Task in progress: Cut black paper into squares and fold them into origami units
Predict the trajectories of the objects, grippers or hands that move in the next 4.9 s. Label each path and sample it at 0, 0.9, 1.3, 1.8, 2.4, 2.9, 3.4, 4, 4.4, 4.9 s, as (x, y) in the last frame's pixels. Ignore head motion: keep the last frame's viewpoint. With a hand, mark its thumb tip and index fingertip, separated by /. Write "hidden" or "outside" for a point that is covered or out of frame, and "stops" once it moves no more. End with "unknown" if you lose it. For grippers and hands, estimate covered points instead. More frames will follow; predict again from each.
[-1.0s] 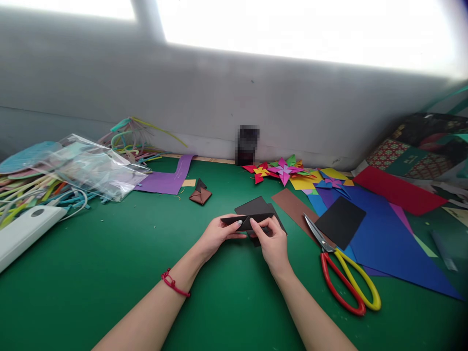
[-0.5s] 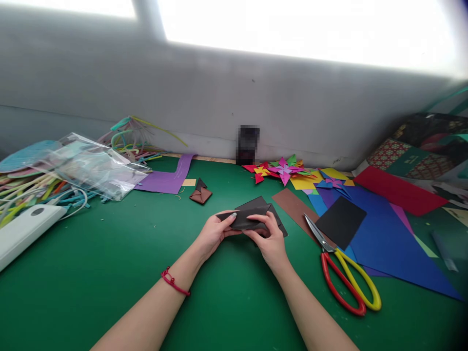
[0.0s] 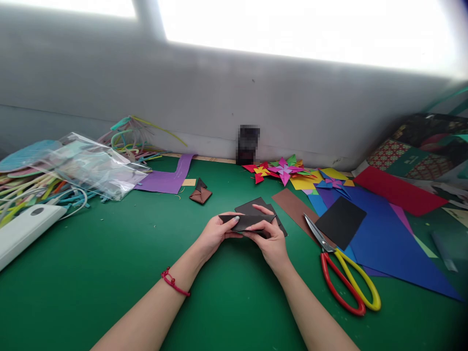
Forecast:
left hand: (239, 218)/(245, 216) (239, 218)/(244, 215) (239, 218)/(244, 215) (242, 220)/(248, 217) (245, 226)/(247, 221) (244, 227)/(243, 224) (240, 220)/(239, 218) stops
right hand: (247, 230)/(250, 232) (248, 229)/(253, 234) (250, 227)/(256, 235) (252, 225)/(260, 235) (252, 225)/(260, 234) (250, 225)/(258, 235) (256, 222)/(262, 205) (254, 223)/(252, 219) stops

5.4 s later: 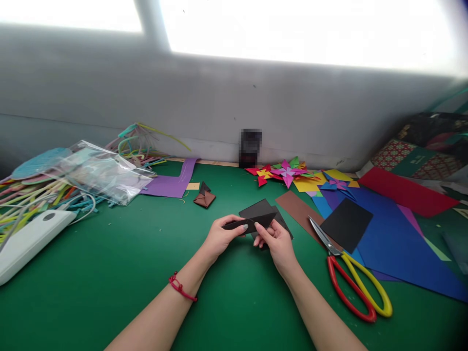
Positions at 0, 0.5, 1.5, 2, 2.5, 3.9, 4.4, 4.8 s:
folded black paper: (252, 223) (251, 225) (258, 226) (255, 247) (250, 249) (248, 239) (251, 235) (251, 235)
left hand: (247, 226)/(246, 223) (247, 228)/(246, 224) (242, 220)/(252, 224) (255, 233)/(254, 249) (257, 236)/(259, 251) (246, 222)/(247, 240) stops
right hand: (258, 226)/(256, 219) (259, 226)/(256, 219) (269, 222)/(267, 219) (260, 229)/(254, 215) (255, 231)/(250, 220) (251, 234)/(251, 237) (255, 230)/(255, 234) (255, 231)/(255, 235)

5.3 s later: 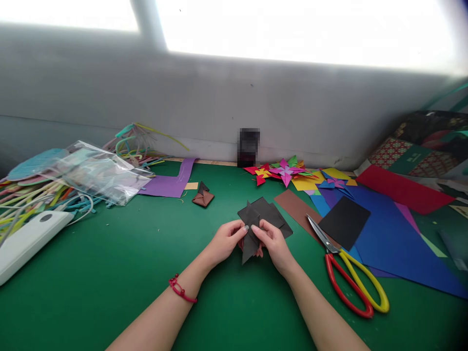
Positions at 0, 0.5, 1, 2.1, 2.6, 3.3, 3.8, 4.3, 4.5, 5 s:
folded black paper: (250, 237) (251, 244) (251, 245) (253, 249) (250, 249) (249, 247) (247, 243) (248, 237) (247, 234) (246, 231)
left hand: (249, 228)/(243, 239) (250, 232)/(245, 244) (250, 233)/(244, 244) (255, 240)/(245, 248) (254, 236)/(252, 249) (254, 233)/(257, 246) (250, 228)/(243, 240) (250, 226)/(241, 238) (249, 224)/(242, 236) (246, 222)/(242, 234)
right hand: (254, 227)/(258, 236) (253, 230)/(265, 261) (253, 230)/(267, 260) (263, 223)/(272, 255) (259, 224)/(269, 258) (253, 231)/(265, 265) (250, 235)/(253, 268) (247, 238)/(260, 266) (245, 243)/(257, 266) (248, 237)/(257, 261)

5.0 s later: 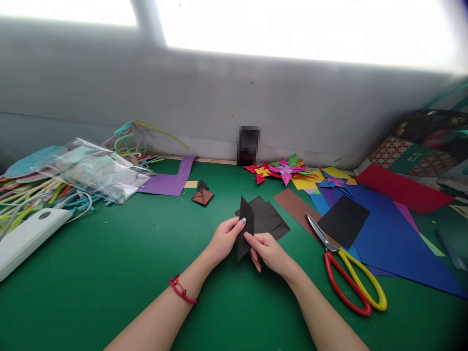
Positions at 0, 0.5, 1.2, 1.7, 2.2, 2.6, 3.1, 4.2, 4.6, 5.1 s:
folded black paper: (246, 229) (244, 230) (247, 243) (247, 243) (246, 246) (247, 247) (246, 246) (245, 231) stops
left hand: (246, 220)/(242, 232) (244, 219)/(241, 231) (251, 229)/(242, 241) (251, 228)/(243, 241) (251, 232)/(248, 244) (253, 235)/(249, 246) (252, 232)/(250, 245) (246, 221)/(242, 233) (247, 221)/(242, 233) (248, 222)/(246, 234)
right hand: (247, 235)/(256, 259) (246, 237)/(260, 260) (250, 233)/(258, 261) (252, 231)/(259, 260) (255, 226)/(264, 257) (260, 224)/(269, 254) (252, 231)/(258, 262) (244, 242)/(249, 263) stops

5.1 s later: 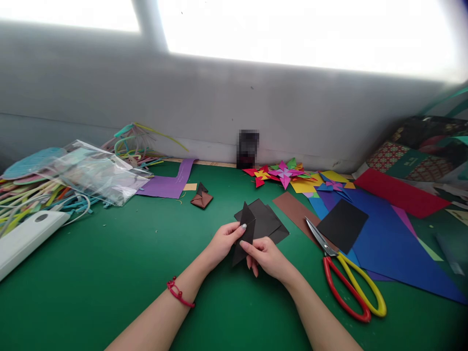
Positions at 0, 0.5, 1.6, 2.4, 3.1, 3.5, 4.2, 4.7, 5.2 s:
folded black paper: (245, 235) (247, 247) (254, 236) (252, 235) (246, 232) (250, 226) (254, 221) (250, 227) (247, 225)
left hand: (246, 225)/(245, 238) (251, 236)/(247, 250) (252, 234)/(256, 245) (256, 243)/(255, 242) (246, 225)/(242, 231) (243, 221)/(247, 232) (228, 210)/(250, 216) (239, 228)/(247, 218) (243, 223)/(247, 216)
right hand: (244, 245)/(249, 268) (257, 227)/(257, 254) (258, 226)/(258, 232) (255, 228)/(245, 224) (256, 229)/(258, 206) (256, 228)/(255, 216) (264, 226)/(258, 216) (264, 227)/(253, 228) (263, 229)/(254, 224)

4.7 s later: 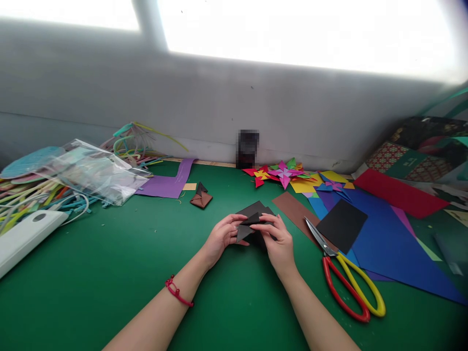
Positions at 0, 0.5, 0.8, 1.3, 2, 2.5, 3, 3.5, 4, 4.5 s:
folded black paper: (250, 227) (247, 225) (250, 224) (248, 236) (243, 236) (246, 239) (258, 241) (257, 236) (250, 233) (253, 235)
left hand: (239, 228)/(247, 219) (243, 223)/(246, 216) (244, 223)/(247, 221) (247, 227)/(248, 221) (238, 222)/(241, 218) (241, 225)/(246, 220) (251, 240)/(255, 227) (251, 237)/(253, 230) (246, 231)/(252, 227) (250, 235)/(252, 233)
right hand: (264, 227)/(253, 228) (262, 229)/(254, 225) (265, 221)/(262, 221) (253, 229)/(254, 241) (253, 234)/(251, 231) (255, 231)/(252, 226) (262, 223)/(257, 224) (264, 223)/(256, 230) (256, 227)/(251, 229) (256, 227)/(252, 232)

